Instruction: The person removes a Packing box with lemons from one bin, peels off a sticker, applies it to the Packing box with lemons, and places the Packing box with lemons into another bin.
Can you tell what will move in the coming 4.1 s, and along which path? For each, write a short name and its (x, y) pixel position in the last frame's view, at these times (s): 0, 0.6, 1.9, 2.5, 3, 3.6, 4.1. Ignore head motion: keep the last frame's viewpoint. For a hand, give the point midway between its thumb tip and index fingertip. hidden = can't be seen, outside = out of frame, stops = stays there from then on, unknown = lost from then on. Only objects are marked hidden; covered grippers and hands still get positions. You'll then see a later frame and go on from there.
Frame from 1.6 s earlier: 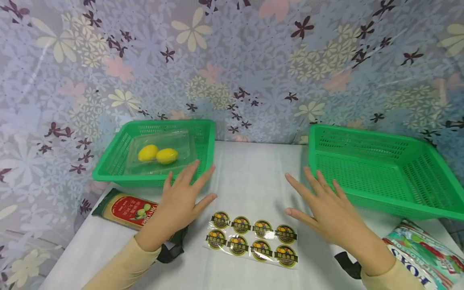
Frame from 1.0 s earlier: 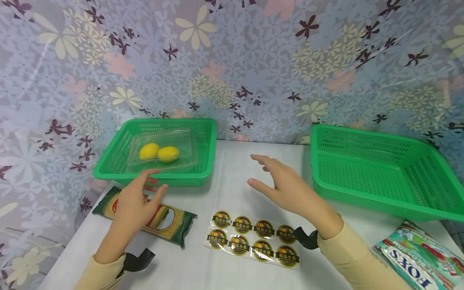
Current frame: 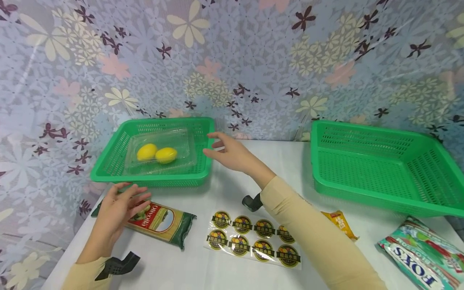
clear plastic box with lemons: (161, 151) (161, 151) (162, 151) (154, 150) (154, 146) (153, 139) (171, 130)
right hand: (211, 143) (200, 128) (193, 143) (188, 147) (190, 142) (194, 134) (213, 130)

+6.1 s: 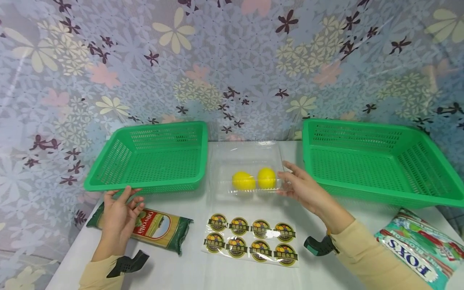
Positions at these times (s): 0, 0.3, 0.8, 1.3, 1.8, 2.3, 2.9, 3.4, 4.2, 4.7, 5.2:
left hand: (132, 187) (132, 187) (132, 187) (132, 188) (132, 188) (138, 187) (180, 198) (204, 207) (213, 217) (217, 223) (217, 225)
right hand: (285, 166) (285, 170) (288, 171) (289, 170) (290, 170) (292, 169) (296, 184) (260, 213) (237, 223) (237, 225) (233, 222)

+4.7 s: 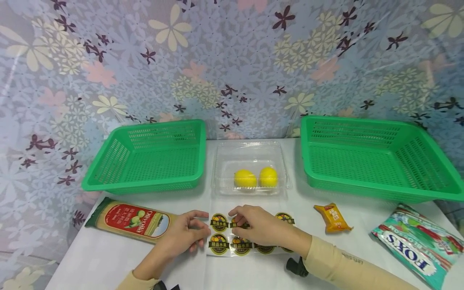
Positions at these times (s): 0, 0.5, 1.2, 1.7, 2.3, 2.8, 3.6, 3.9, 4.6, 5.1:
round black and gold sticker: (219, 222) (219, 222) (216, 215) (215, 215) (216, 215) (216, 215) (215, 215) (215, 214) (216, 216) (217, 211)
right hand: (237, 223) (232, 220) (221, 210) (219, 209) (221, 208) (223, 207) (226, 208) stops

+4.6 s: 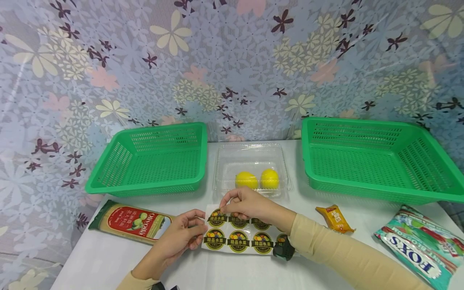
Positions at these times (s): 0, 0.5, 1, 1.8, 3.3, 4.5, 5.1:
round black and gold sticker: (218, 217) (218, 213) (225, 206) (234, 193) (240, 173) (251, 159) (251, 161)
left hand: (215, 221) (214, 220) (210, 217) (232, 190) (239, 171) (249, 161) (250, 163)
right hand: (228, 210) (229, 207) (236, 200) (245, 187) (256, 178) (266, 164) (267, 165)

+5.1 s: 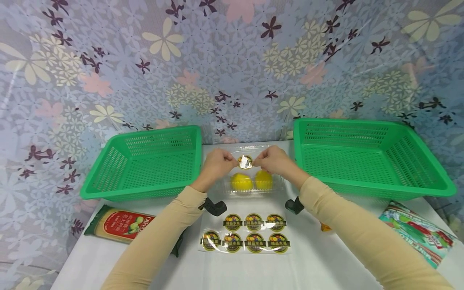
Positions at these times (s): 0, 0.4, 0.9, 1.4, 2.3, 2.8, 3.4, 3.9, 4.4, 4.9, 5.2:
left hand: (243, 164) (242, 166) (242, 167) (242, 166) (241, 169) (242, 168) (241, 170) (236, 169) (224, 177) (219, 184) (220, 185)
right hand: (260, 166) (260, 165) (259, 166) (259, 166) (258, 168) (257, 167) (257, 172) (263, 173) (279, 174) (303, 183) (318, 183)

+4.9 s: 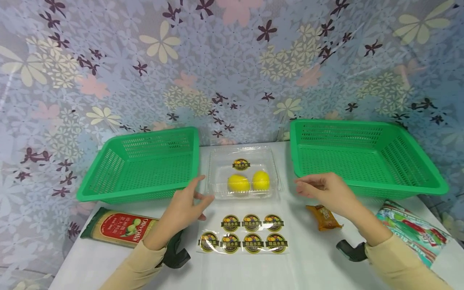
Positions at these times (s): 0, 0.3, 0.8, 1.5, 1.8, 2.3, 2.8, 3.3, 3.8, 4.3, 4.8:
clear plastic box with lemons: (241, 172) (241, 172) (241, 172) (241, 172) (241, 172) (241, 172) (243, 172) (243, 172) (243, 171) (250, 166) (259, 151)
round black and gold sticker: (241, 164) (241, 164) (241, 164) (241, 164) (241, 164) (241, 164) (243, 165) (242, 165) (242, 164) (246, 158) (256, 142)
left hand: (217, 185) (217, 186) (219, 190) (219, 186) (216, 183) (221, 183) (220, 184) (220, 182) (218, 183) (219, 178) (225, 159)
right hand: (300, 183) (315, 183) (338, 186) (358, 185) stops

